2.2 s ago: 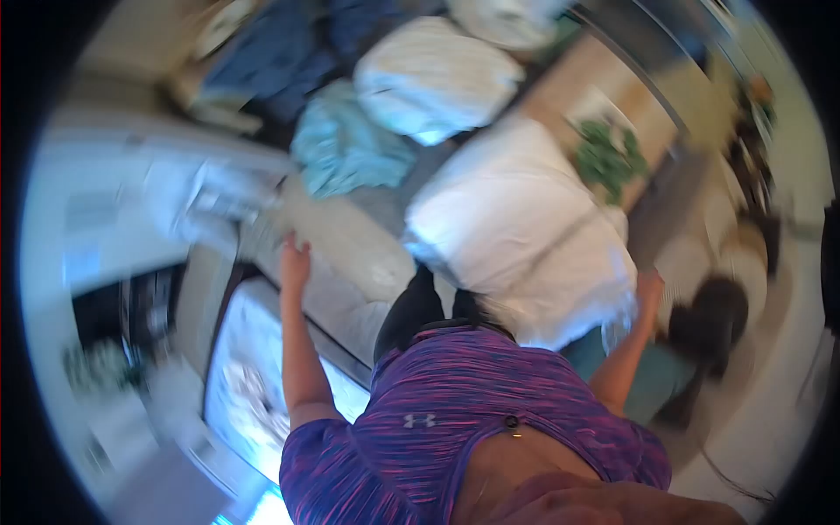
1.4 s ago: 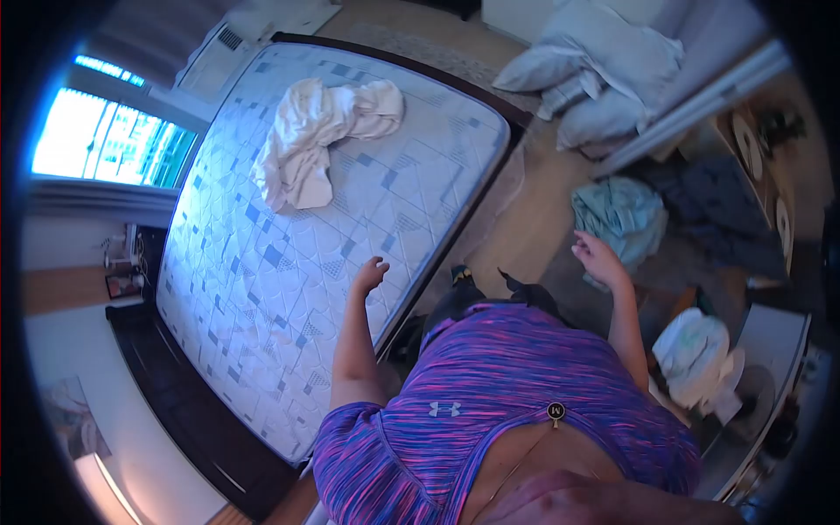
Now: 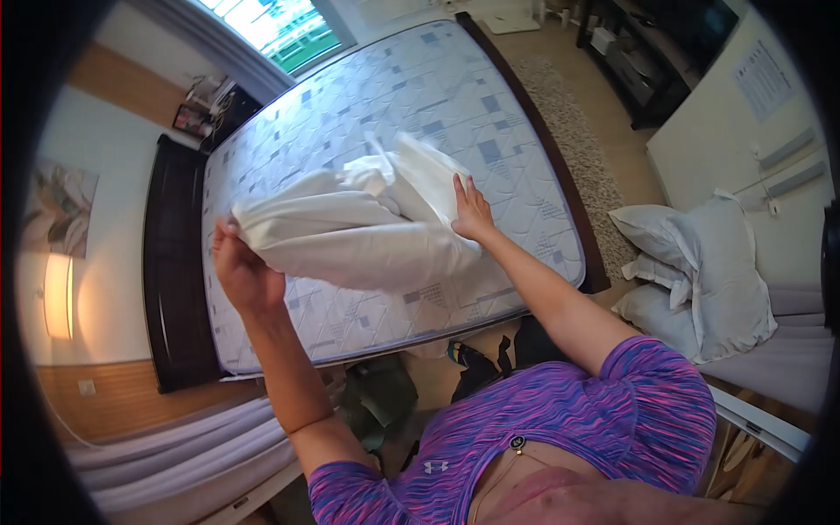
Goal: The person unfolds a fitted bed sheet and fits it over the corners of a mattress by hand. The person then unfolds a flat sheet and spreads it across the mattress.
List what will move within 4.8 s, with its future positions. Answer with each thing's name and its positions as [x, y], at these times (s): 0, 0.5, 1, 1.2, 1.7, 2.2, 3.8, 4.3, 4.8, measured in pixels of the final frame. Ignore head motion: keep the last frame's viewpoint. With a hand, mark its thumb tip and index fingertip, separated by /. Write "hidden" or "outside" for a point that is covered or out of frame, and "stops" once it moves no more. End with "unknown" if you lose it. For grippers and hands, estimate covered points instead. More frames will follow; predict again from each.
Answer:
white fitted sheet: [344, 236] [298, 313] [504, 401] [565, 516] outside [657, 466] [563, 374] [318, 366] [299, 328]
folded white flat sheet: [433, 177] [437, 220] [596, 315] [624, 415] [674, 521] [684, 471] [694, 482] stops
left hand: [243, 226]/[237, 224] [141, 302]/[147, 304] [367, 254]/[375, 263] [446, 207]/[449, 218] [442, 212]/[446, 215] [464, 221]/[467, 229] [380, 186]/[397, 185] [102, 338]/[95, 349] [152, 268]/[143, 252]
right hand: [453, 220]/[458, 173] [444, 220]/[447, 214] [621, 364]/[626, 359] [639, 453]/[642, 451] unknown

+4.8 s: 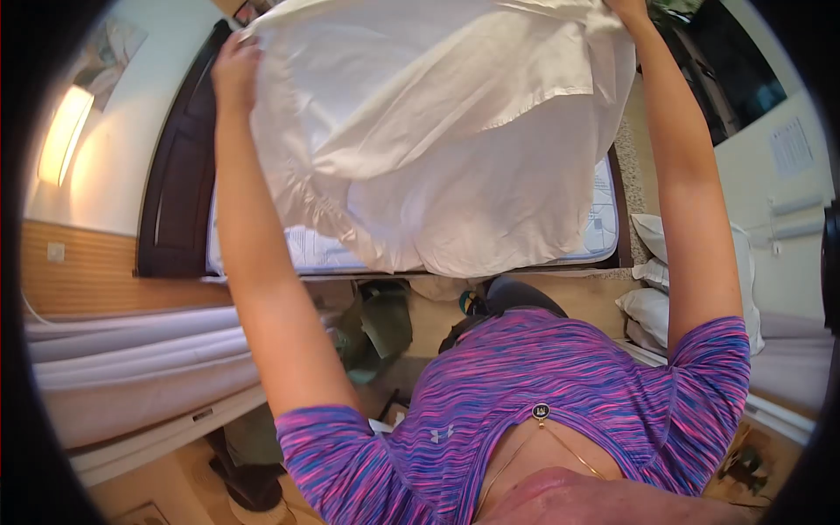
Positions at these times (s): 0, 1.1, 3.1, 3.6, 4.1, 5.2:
white fitted sheet: [440, 138] [432, 181] [316, 65] [344, 87] hidden [259, 101]
left hand: [252, 49]/[247, 35] [347, 191]/[348, 185] [109, 135]/[110, 139] [120, 127]/[122, 124] unknown
right hand: outside [411, 203]/[413, 195] unknown

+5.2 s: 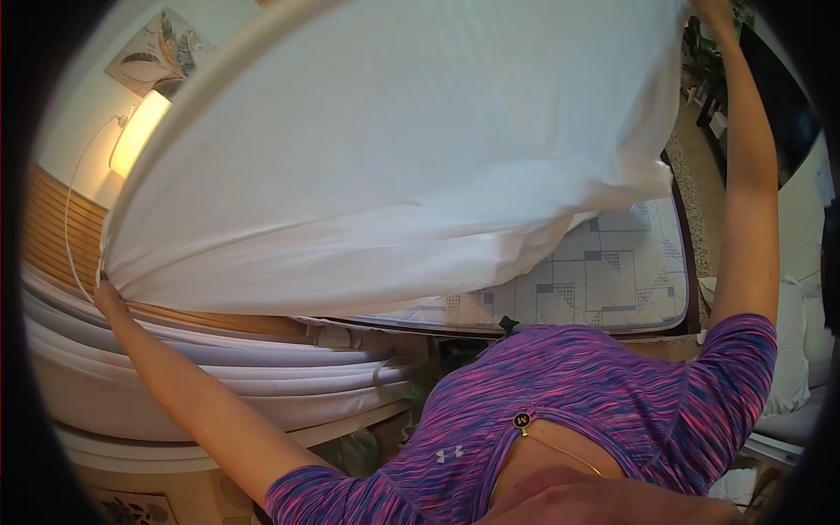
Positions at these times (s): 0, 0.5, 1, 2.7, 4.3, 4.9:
white fitted sheet: [413, 164] [437, 195] [470, 271] hidden [501, 198] [410, 163]
left hand: [101, 266]/[107, 268] [162, 230]/[165, 228] [398, 188]/[409, 169] unknown
right hand: outside/[690, 5] [696, 47]/[695, 40] [439, 52]/[436, 60] unknown

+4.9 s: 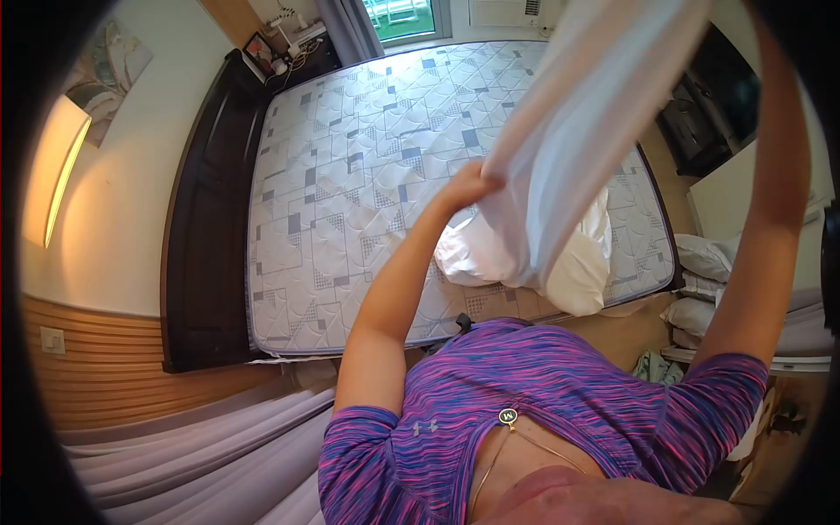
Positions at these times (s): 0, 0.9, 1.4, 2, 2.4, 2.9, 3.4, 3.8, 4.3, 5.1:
white fitted sheet: [558, 177] [511, 137] [523, 145] [413, 110] [424, 197] [361, 251] [264, 256] [248, 275] [271, 290] [268, 302]
left hand: [502, 182]/[505, 173] [413, 55]/[428, 53] [362, 145]/[370, 140] unknown

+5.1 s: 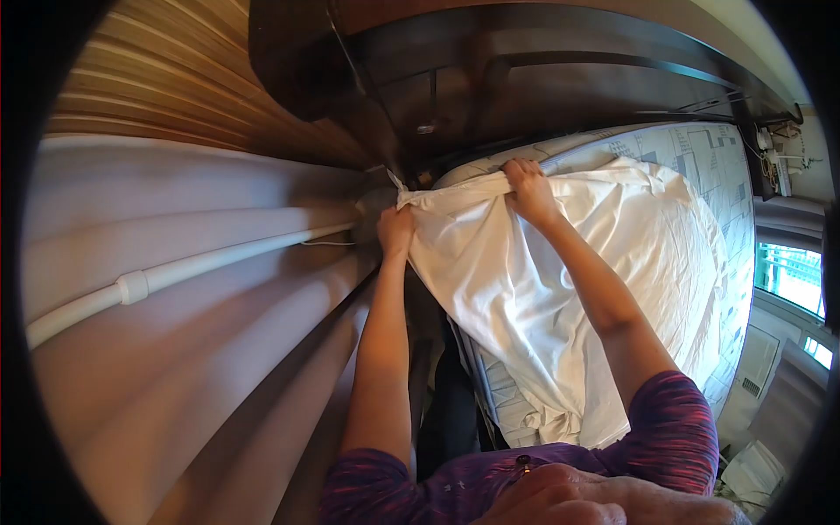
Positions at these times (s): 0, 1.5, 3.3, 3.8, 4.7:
white fitted sheet: [577, 282] [555, 272] [699, 499] [671, 481] outside
left hand: [405, 198]/[405, 208] [432, 205]/[446, 206] outside/[693, 513] outside outside
right hand: [514, 182]/[510, 171] [484, 151]/[493, 144] [745, 468]/[746, 461] [621, 475]/[617, 472] outside

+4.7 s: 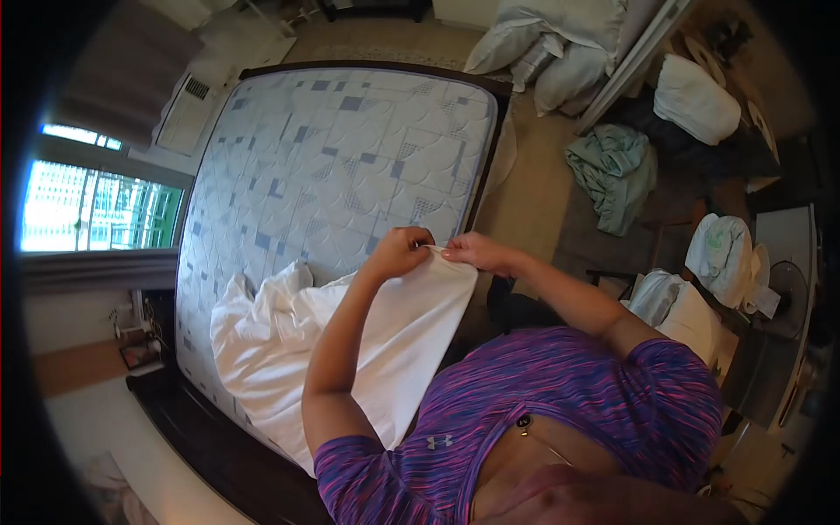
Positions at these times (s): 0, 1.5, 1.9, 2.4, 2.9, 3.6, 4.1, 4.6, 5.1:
white fitted sheet: [348, 348] [405, 137] [441, 98] [468, 141] [469, 124] [459, 122] [446, 107] [436, 39] [416, 35]
left hand: [419, 247]/[425, 240] [376, 99]/[378, 95] [449, 54]/[447, 54] [482, 86]/[482, 86] [474, 79]/[471, 80] [471, 79]/[464, 83] [459, 64]/[457, 70] [403, 20]/[401, 19] [362, 42]/[361, 45]
right hand: [442, 260]/[445, 264] [490, 70]/[488, 72] [489, 75]/[486, 79] [512, 118]/[511, 120] [498, 106]/[490, 112] [483, 92]/[480, 95] [460, 65]/[461, 65] [442, 18]/[445, 23] [429, 5]/[431, 8]

